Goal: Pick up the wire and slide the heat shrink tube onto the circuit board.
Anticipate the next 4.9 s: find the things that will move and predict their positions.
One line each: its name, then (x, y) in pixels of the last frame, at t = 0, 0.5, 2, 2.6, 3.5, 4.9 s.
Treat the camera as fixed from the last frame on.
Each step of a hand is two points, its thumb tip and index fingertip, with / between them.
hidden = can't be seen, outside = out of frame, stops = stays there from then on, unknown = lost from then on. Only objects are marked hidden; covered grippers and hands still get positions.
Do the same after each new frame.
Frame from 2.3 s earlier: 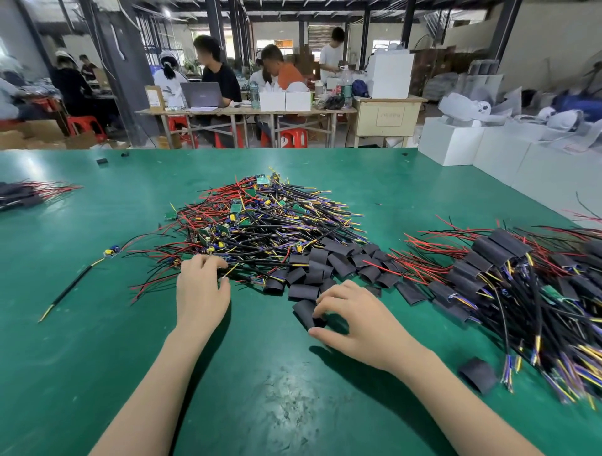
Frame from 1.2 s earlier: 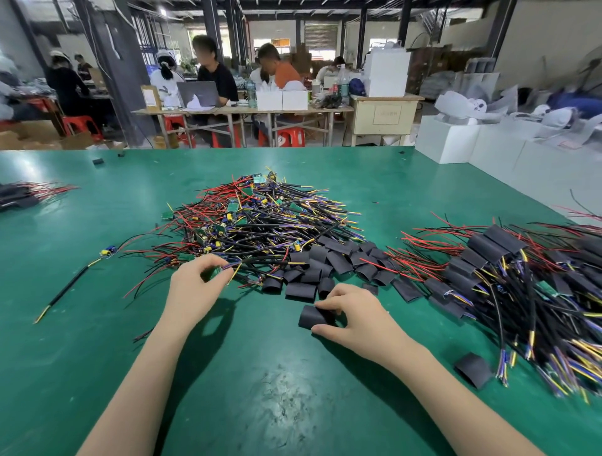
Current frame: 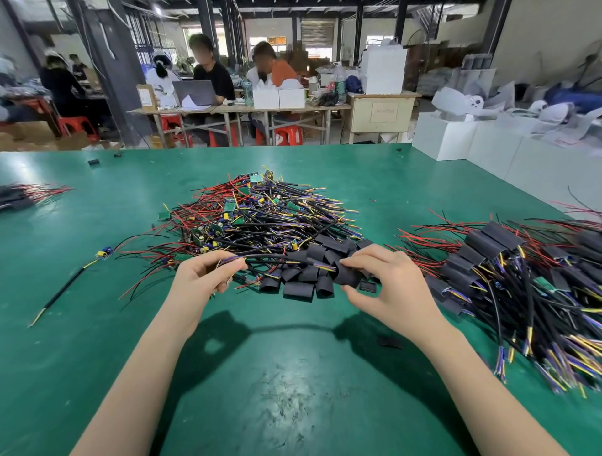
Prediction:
black heat shrink tube: (347, 275) (344, 291) (321, 299) (318, 303) (319, 302) (315, 299)
wire with small circuit board: (218, 264) (241, 285) (296, 298) (295, 300) (298, 298) (291, 298)
left hand: (239, 261)/(240, 265) (275, 278)/(278, 289) (294, 304)/(298, 292) (290, 296)/(294, 296) (292, 301)/(295, 294) (288, 299)/(283, 294)
right hand: (346, 288)/(343, 265) (344, 304)/(344, 286) (321, 312)/(319, 291) (316, 318)/(315, 297) (315, 313)/(313, 296) (312, 311)/(311, 288)

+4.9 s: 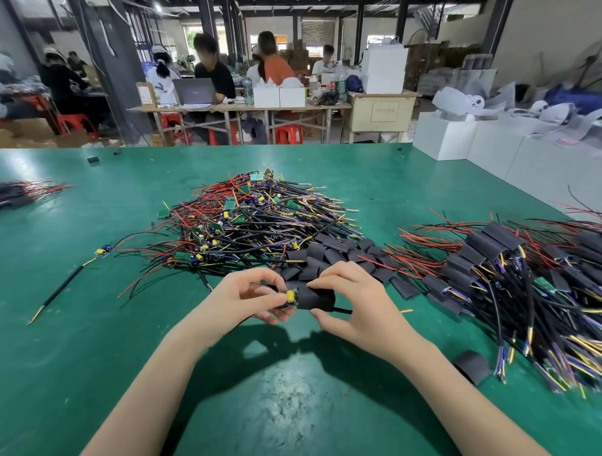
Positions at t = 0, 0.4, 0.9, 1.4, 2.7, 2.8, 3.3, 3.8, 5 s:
black heat shrink tube: (315, 298) (313, 301) (317, 301) (311, 306) (477, 204) (496, 215) (497, 233) stops
wire with small circuit board: (291, 297) (290, 299) (294, 299) (302, 305) (479, 206) (498, 217) (499, 235) stops
left hand: (288, 298)/(283, 293) (286, 299)/(285, 296) (283, 303)/(282, 293) (290, 309)/(290, 299) (262, 269)/(264, 259) (266, 270)/(269, 263) (248, 272)/(250, 261) (217, 280)/(219, 267) (271, 294)/(287, 283)
right hand: (312, 310)/(311, 287) (311, 312)/(310, 289) (314, 312)/(312, 289) (312, 318)/(301, 295) (479, 215)/(492, 195) (497, 224)/(514, 208) (408, 236)/(415, 221) (359, 287)/(359, 269) (347, 289)/(366, 299)

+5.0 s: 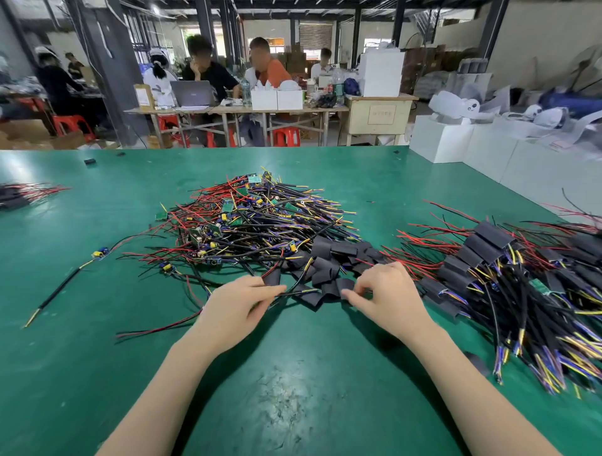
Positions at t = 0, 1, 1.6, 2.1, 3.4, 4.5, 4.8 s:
black heat shrink tube: (344, 287) (353, 270) (331, 287) (332, 300) (313, 299) (406, 253) (447, 272)
wire with small circuit board: (275, 295) (275, 276) (273, 291) (266, 318) (291, 299) (404, 252) (446, 272)
left hand: (269, 297)/(285, 285) (270, 278)/(285, 270) (282, 289)/(297, 280) (267, 335)/(263, 312) (284, 306)/(289, 284) (285, 287)/(291, 267) (287, 290)/(292, 273)
right hand: (345, 291)/(364, 301) (357, 283)/(350, 258) (337, 299)/(324, 276) (340, 314)/(324, 292) (318, 313)/(309, 294) (399, 261)/(397, 243) (447, 275)/(447, 262)

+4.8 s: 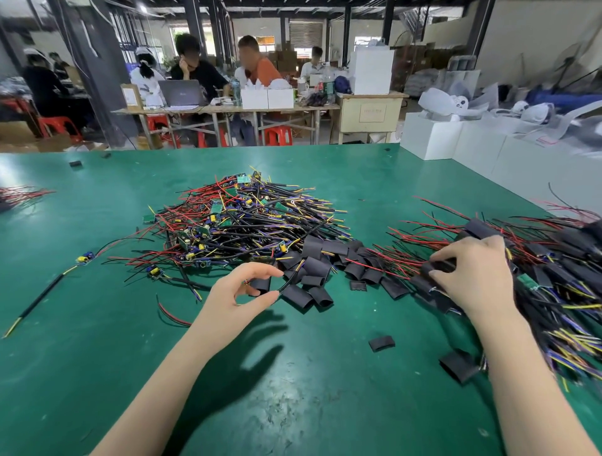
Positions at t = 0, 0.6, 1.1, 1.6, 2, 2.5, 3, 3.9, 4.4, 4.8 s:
black heat shrink tube: hidden hidden (368, 286) (363, 295) (362, 299) (358, 303) (339, 281) (311, 303) (308, 303) (298, 306)
wire with small circuit board: hidden (244, 307) (239, 316) (215, 266) (206, 255) (215, 262) (217, 264) (287, 306) (285, 308) (274, 313)
left hand: (276, 292)/(281, 274) (253, 306)/(243, 285) (241, 325)/(243, 310) (225, 259)/(230, 267) (206, 244)/(215, 250) (218, 250)/(226, 257) (220, 252)/(232, 256) (297, 311)/(295, 306) (285, 302)/(290, 303) (283, 293)/(285, 303)
right hand: (437, 273)/(437, 260) (353, 288)/(357, 270) (367, 286)/(361, 277) (365, 299)/(353, 284) (358, 303)/(358, 292) (350, 309)/(351, 289) (334, 295)/(335, 275) (305, 312)/(300, 298) (301, 313)/(297, 296) (292, 316)/(291, 297)

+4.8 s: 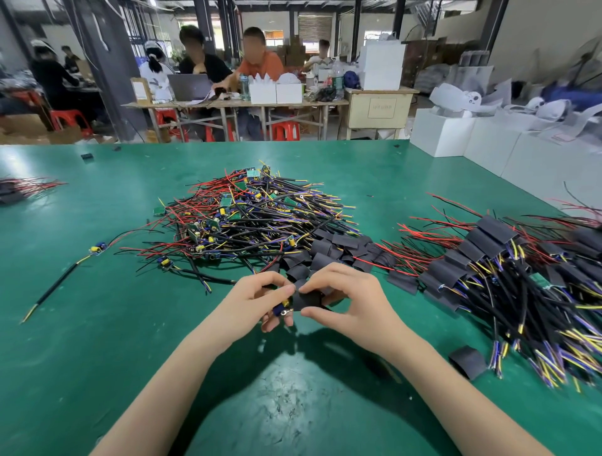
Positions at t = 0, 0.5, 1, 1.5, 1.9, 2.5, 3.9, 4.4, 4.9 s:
black heat shrink tube: (308, 299) (313, 287) (314, 289) (314, 294) (311, 301) (318, 295) (305, 283) (307, 283) (436, 229)
wire with small circuit board: (283, 306) (290, 287) (293, 290) (294, 297) (293, 300) (298, 295) (293, 286) (297, 285) (438, 230)
left hand: (292, 286)/(294, 295) (291, 299)/(294, 282) (290, 299)/(292, 292) (290, 305)/(295, 293) (295, 309)/(294, 291) (301, 307)/(298, 289) (285, 299)/(292, 278) (287, 290)/(295, 279) (292, 287)/(293, 264)
right hand: (302, 309)/(301, 290) (310, 293)/(312, 275) (318, 304)/(312, 277) (310, 305)/(305, 284) (310, 314)/(301, 292) (313, 305)/(307, 286) (318, 289)/(316, 281) (318, 285)/(310, 277) (447, 235)/(447, 217)

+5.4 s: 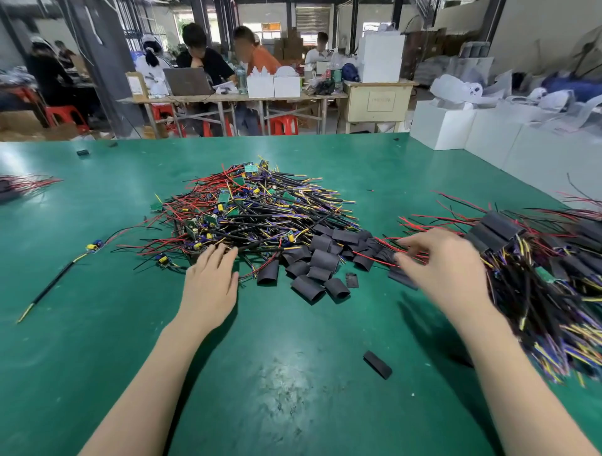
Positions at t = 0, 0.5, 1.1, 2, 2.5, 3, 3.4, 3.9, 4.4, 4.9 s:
black heat shrink tube: (444, 238) (451, 253) stops
wire with small circuit board: (447, 240) (454, 256) stops
black heat shrink tube: (337, 290) (343, 294) (343, 283) (324, 293) (331, 299) (320, 296) (318, 300) (319, 295) (313, 280) (310, 284)
wire with small circuit board: hidden (237, 284) (242, 285) (261, 298) (271, 304) (299, 296) (299, 297) (301, 295) (293, 282) (296, 290)
left hand: (236, 270)/(232, 242) (244, 286)/(244, 280) (257, 288)/(253, 287) (287, 304)/(298, 294) (270, 312)/(270, 300) (301, 308)/(294, 293) (299, 307)/(299, 292) (299, 303)/(299, 290) (294, 292)/(290, 279) (298, 301)/(290, 281)
right hand: (398, 255)/(399, 244) (341, 299)/(332, 289) (342, 292)/(336, 268) (335, 306)/(319, 280) (341, 307)/(326, 286) (323, 306)/(309, 285) (318, 307)/(308, 285) (316, 309)/(313, 283) (325, 307)/(327, 272) (315, 300)/(312, 273)

